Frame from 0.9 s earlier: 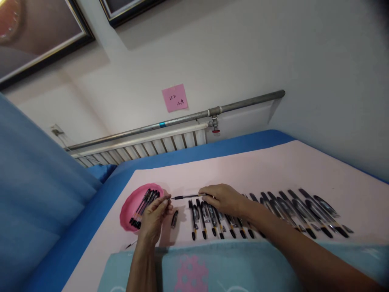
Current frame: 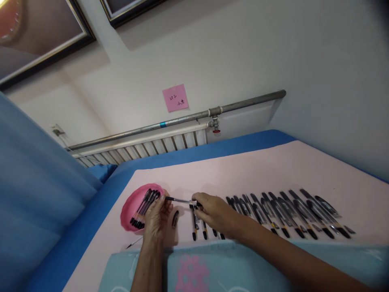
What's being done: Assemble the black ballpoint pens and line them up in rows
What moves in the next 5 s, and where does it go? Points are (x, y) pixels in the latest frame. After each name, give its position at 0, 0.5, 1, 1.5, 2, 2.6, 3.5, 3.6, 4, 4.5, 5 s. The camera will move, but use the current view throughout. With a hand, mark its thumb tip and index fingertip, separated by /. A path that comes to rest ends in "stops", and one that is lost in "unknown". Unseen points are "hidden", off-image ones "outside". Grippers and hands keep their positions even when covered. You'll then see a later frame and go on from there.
black ballpoint pen: (182, 200) (183, 201) (183, 200) (186, 193) (188, 189) (182, 201) (134, 190) (141, 192) hidden hidden hidden
clear and black pen cap: (175, 219) (175, 219) (175, 219) (175, 219) (168, 208) (160, 197) hidden hidden hidden hidden hidden
clear pen barrel with black grip: (193, 221) (193, 221) (193, 221) (193, 221) (193, 221) (193, 221) (193, 221) (193, 221) (193, 221) (185, 213) (192, 202)
left hand: (165, 196)/(164, 196) (165, 196)/(164, 196) (165, 196)/(164, 196) (172, 199)/(171, 199) unknown
right hand: (195, 210)/(192, 203) (195, 204)/(193, 203) (196, 205)/(194, 204) (200, 198)/(198, 201) (202, 194)/(200, 197) (199, 203)/(196, 208) (197, 200)/(194, 200) (201, 196)/(198, 197) (205, 197)/(202, 200) (205, 198)/(202, 200) (196, 209)/(192, 210)

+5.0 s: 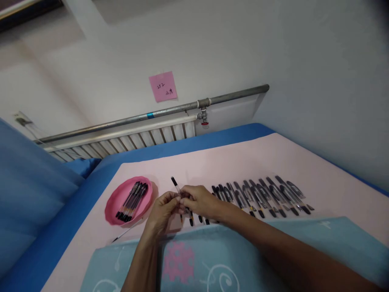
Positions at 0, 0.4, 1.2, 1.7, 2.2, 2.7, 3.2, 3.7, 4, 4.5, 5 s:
clear pen barrel with black grip: (179, 191) (184, 181) (175, 199) (176, 198) (176, 198) (176, 199) (176, 200) (175, 197) (176, 198) (176, 198) (183, 186)
black ink refill: (180, 206) (179, 204) (149, 184) (149, 183) (148, 183) (150, 184) (149, 183) (147, 184) (147, 184) (157, 186) hidden
left hand: (181, 197)/(180, 197) (180, 216)/(176, 217) (158, 189)/(154, 187) (159, 189)/(156, 188) (160, 189)/(156, 188) (159, 189)/(155, 189) (159, 189)/(156, 189) (159, 188)/(154, 187) (157, 188)/(153, 188) (163, 190)/(161, 189) (183, 210)/(187, 209)
right hand: (183, 198)/(180, 199) (186, 189)/(183, 187) (184, 206)/(181, 207) (185, 205)/(182, 206) (185, 204)/(185, 206) (185, 204)/(185, 206) (185, 207)/(186, 209) (184, 205)/(184, 207) (185, 206)/(186, 207) (183, 206)/(183, 208) (185, 192)/(181, 190)

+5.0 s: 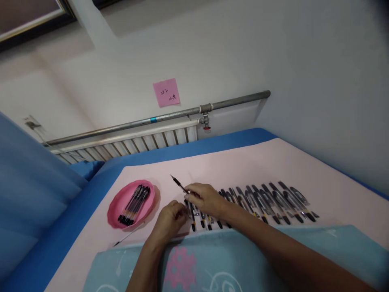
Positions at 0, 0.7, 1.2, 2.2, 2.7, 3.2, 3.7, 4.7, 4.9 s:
clear pen barrel with black grip: (185, 191) (184, 198) (182, 199) (178, 202) (175, 199) (175, 199) (176, 197) (196, 179) (194, 180)
clear and black pen cap: hidden (184, 210) (184, 210) (184, 210) (184, 210) (184, 210) (184, 210) (189, 205) (184, 198)
left hand: (185, 215)/(190, 214) (165, 197)/(165, 195) (165, 198)/(165, 195) (164, 193)/(162, 193) (160, 193)/(158, 193) (158, 192)/(157, 193) (159, 191)/(158, 191) (184, 203)/(182, 203) (182, 201)/(180, 202)
right hand: (187, 196)/(184, 195) (189, 201)/(185, 201) (189, 201)/(190, 202) (183, 207)/(180, 203) (185, 203)/(183, 204) (185, 205)/(182, 200) (187, 200)/(184, 196) (201, 182)/(199, 183) (200, 184)/(197, 186)

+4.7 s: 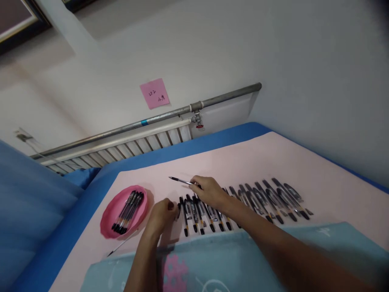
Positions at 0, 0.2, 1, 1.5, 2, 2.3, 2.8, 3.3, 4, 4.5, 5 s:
clear pen barrel with black grip: (185, 182) (183, 184) (173, 197) (169, 193) hidden hidden hidden hidden hidden hidden hidden
clear and black pen cap: (179, 210) (173, 204) (148, 191) (154, 184) hidden hidden hidden hidden hidden hidden hidden
clear pen barrel with black grip: (184, 217) (184, 217) (184, 217) (184, 217) (184, 217) (184, 217) (178, 219) (178, 196) (183, 187) (172, 204) (173, 203)
black ink refill: hidden hidden hidden hidden hidden hidden (177, 222) (177, 222) (165, 213) (141, 193) (139, 193)
left hand: (176, 207)/(174, 207) (173, 205)/(171, 207) (149, 191)/(149, 191) (165, 189)/(165, 189) (129, 200)/(129, 199) (146, 192)/(146, 191) (178, 211)/(176, 214) (179, 196)/(180, 199) (168, 211)/(166, 213) (149, 191)/(146, 192) (149, 190)/(145, 190)
right hand: (191, 185)/(189, 186) (189, 187)/(187, 189) (181, 199)/(180, 203) (178, 203)/(177, 203) (180, 200)/(179, 202) (186, 188)/(184, 190) (191, 186)/(187, 186) (185, 200)/(179, 196) (187, 193)/(183, 188) (185, 209)/(177, 208) (185, 208)/(178, 206)

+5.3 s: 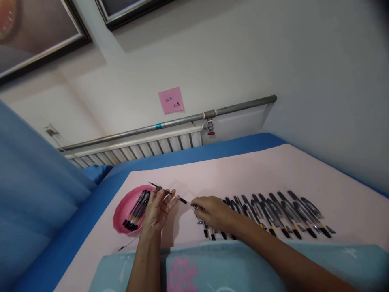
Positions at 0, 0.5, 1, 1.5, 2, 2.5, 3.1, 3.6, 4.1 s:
clear pen barrel with black grip: (190, 204) (190, 203) (191, 204) (191, 205) (190, 204) (192, 198) (199, 194) (198, 199) (194, 201)
black ink refill: (162, 189) (163, 188) (166, 188) (165, 189) (163, 189) (173, 184) hidden hidden hidden
left hand: (165, 190)/(161, 189) (166, 189)/(162, 189) (173, 192)/(171, 191) (175, 193)/(173, 195) (173, 191)/(172, 192) (179, 195)/(182, 192) (197, 225)/(202, 227) (186, 205)/(187, 203) (175, 197)/(175, 193)
right hand: (199, 211)/(191, 209) (198, 210)/(192, 207) (198, 209)/(191, 207) (199, 210)/(193, 209) (196, 208)/(190, 207) (197, 204)/(190, 199) (199, 198)/(193, 192) (199, 202)/(192, 198) (199, 204)/(193, 203)

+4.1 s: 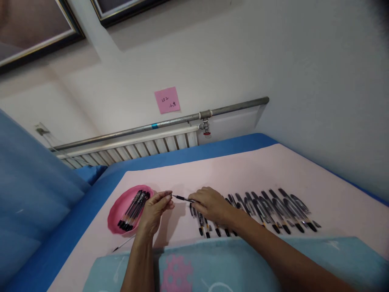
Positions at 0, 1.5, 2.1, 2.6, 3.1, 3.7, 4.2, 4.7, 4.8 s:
clear pen barrel with black grip: (188, 200) (181, 200) (181, 199) (182, 200) (190, 183) (191, 183) (182, 194) (182, 197) (181, 198)
clear and black pen cap: (193, 211) (193, 211) (193, 211) (193, 211) (193, 211) (181, 207) (157, 192) (164, 192) (167, 192)
left hand: (170, 196)/(171, 192) (167, 192)/(165, 192) (165, 192)/(164, 192) (165, 193)/(164, 193) (186, 199)/(184, 197) (182, 211)/(179, 209) (158, 193)/(157, 193) (165, 193)/(162, 192) (168, 193)/(165, 193)
right hand: (193, 203)/(188, 202) (189, 206)/(187, 200) (191, 203)/(188, 200) (189, 204)/(187, 199) (199, 188)/(198, 191) (199, 188)/(198, 190) (194, 198)/(191, 202) stops

